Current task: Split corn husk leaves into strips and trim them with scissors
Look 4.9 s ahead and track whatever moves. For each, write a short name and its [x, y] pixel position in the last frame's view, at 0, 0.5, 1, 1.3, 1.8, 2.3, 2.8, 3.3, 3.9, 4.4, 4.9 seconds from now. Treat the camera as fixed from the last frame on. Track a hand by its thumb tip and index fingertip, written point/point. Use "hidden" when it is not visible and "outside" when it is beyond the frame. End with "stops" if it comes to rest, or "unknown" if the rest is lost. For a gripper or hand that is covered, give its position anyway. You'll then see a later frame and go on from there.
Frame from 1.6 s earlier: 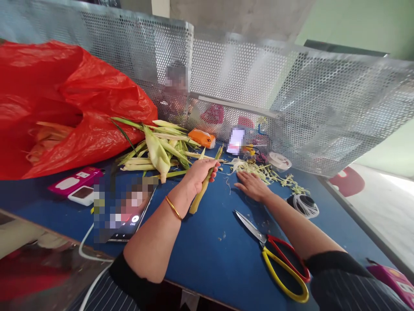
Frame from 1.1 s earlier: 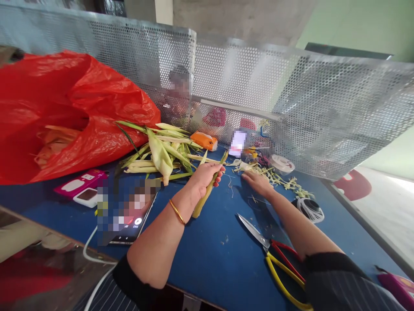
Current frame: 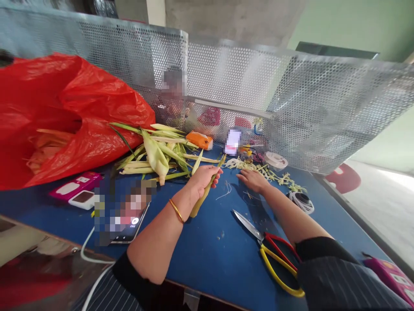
right hand: [234, 175]/[232, 172] [234, 188]/[230, 180] [230, 198]/[222, 189] [235, 175]/[234, 171] [226, 188]/[223, 179] [235, 177]/[232, 173] [241, 170]/[240, 172] [253, 188]/[252, 188] [248, 191]/[247, 192] [242, 157]/[240, 155] [254, 190]/[248, 184]

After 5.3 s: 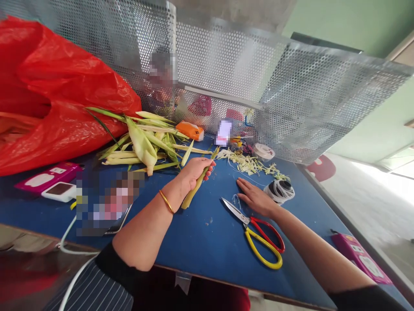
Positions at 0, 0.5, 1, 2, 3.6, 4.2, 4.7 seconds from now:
bundle of corn husk strips: [199, 180] [199, 180] [197, 179] [194, 176] [196, 177] [208, 192] [210, 195]
short piece of white thread: hidden hidden hidden hidden hidden [226, 181] [236, 177]
left hand: [213, 161]/[215, 165] [211, 162]/[214, 167] [210, 159]/[212, 164] [205, 156]/[208, 160] [208, 157]/[210, 161] [231, 173]/[229, 179] [230, 175]/[232, 181]
right hand: [237, 194]/[234, 181] [228, 153]/[226, 152] [238, 154]/[238, 152] [229, 160]/[226, 155] [249, 185]/[248, 185] [225, 179]/[224, 183] [241, 174]/[239, 181]

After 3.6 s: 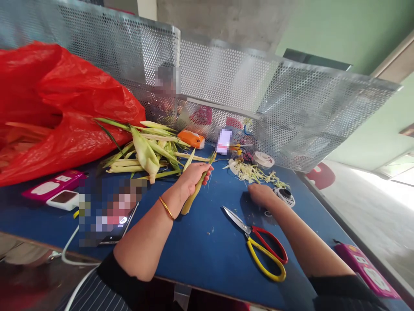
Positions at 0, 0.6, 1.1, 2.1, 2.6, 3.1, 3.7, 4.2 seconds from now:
bundle of corn husk strips: [198, 186] [210, 201] [212, 204] [225, 198] [212, 186] [208, 206] [211, 188] [206, 195]
short piece of white thread: hidden [228, 190] [238, 186] [240, 196] [228, 190] [228, 190] [229, 188] [230, 195]
left hand: [210, 166]/[212, 170] [233, 183]/[231, 188] [231, 184]/[234, 190] [239, 197]/[238, 206] [227, 183]/[228, 189] [227, 182]/[228, 187] [225, 184]/[227, 189] [227, 194]/[227, 200]
right hand: [250, 194]/[249, 193] [227, 188]/[226, 192] [242, 183]/[240, 190] [238, 190]/[241, 197] [233, 195]/[232, 202] [237, 193]/[234, 199] [236, 191]/[233, 201] [239, 190]/[238, 201]

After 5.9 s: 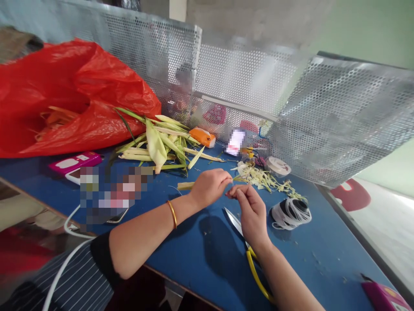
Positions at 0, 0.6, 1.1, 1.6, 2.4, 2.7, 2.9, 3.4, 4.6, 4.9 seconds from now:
bundle of corn husk strips: [210, 183] [219, 193] [210, 183] [209, 187] [205, 196] [201, 210] [191, 224] [187, 230] [192, 230] [192, 231]
short piece of white thread: [232, 185] [241, 195] [232, 185] [232, 188] [230, 191] [227, 195] [220, 199] [211, 200] [218, 200] [219, 201]
left hand: [230, 179]/[230, 184] [236, 200]/[235, 205] [230, 177]/[231, 183] [231, 184]/[231, 191] [225, 196]/[221, 200] [218, 202]/[218, 205] [216, 205]/[213, 209] [209, 200]/[204, 204] [217, 203]/[216, 204] [217, 205]/[217, 206]
right hand: [239, 189]/[236, 197] [248, 187]/[244, 193] [234, 193]/[232, 202] [238, 190]/[232, 197] [234, 192]/[232, 197] [227, 195]/[225, 201] [223, 198]/[222, 204] [219, 205]/[221, 214] [222, 198]/[225, 209] [220, 196]/[219, 200]

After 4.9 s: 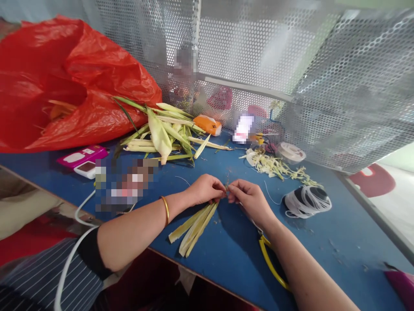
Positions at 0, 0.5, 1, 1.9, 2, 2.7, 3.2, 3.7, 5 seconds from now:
bundle of corn husk strips: [201, 220] [202, 222] [201, 219] [199, 215] [197, 215] [203, 213] [203, 211] [203, 211] [203, 222]
short piece of white thread: [227, 190] [226, 191] [225, 190] [224, 180] [223, 178] [227, 189] [229, 187] [229, 190] [225, 184]
left hand: [225, 194]/[225, 195] [228, 190]/[225, 191] [227, 190]/[222, 187] [217, 185]/[221, 186] [218, 184]/[220, 186] [226, 187]/[225, 189] [226, 185]/[226, 187] [228, 186]/[226, 188] [227, 178]/[221, 181]
right hand: [229, 185]/[227, 189] [229, 190]/[226, 193] [228, 192]/[229, 198] [229, 193]/[222, 180] [229, 194]/[221, 180] [231, 190]/[228, 193] [232, 186]/[227, 182] [231, 185]/[230, 189] [229, 187]/[229, 195]

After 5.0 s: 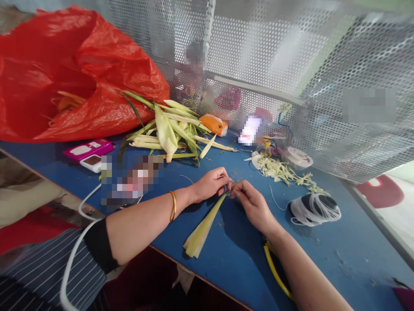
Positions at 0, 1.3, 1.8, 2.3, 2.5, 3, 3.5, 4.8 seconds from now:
bundle of corn husk strips: [207, 222] [200, 215] [200, 216] [202, 214] [203, 214] [201, 213] [202, 213] [206, 214]
left hand: [234, 180]/[227, 182] [233, 192]/[231, 195] [238, 194]/[232, 197] [235, 189]/[233, 190] [235, 189]/[232, 189] [233, 192]/[231, 190] [227, 188]/[231, 190] [230, 185]/[230, 188]
right hand: [236, 189]/[235, 196] [237, 189]/[238, 198] [243, 184]/[240, 183] [237, 189]/[236, 193] [234, 191]/[234, 194] [238, 189]/[235, 188] [236, 191]/[231, 184] [239, 185]/[239, 189]

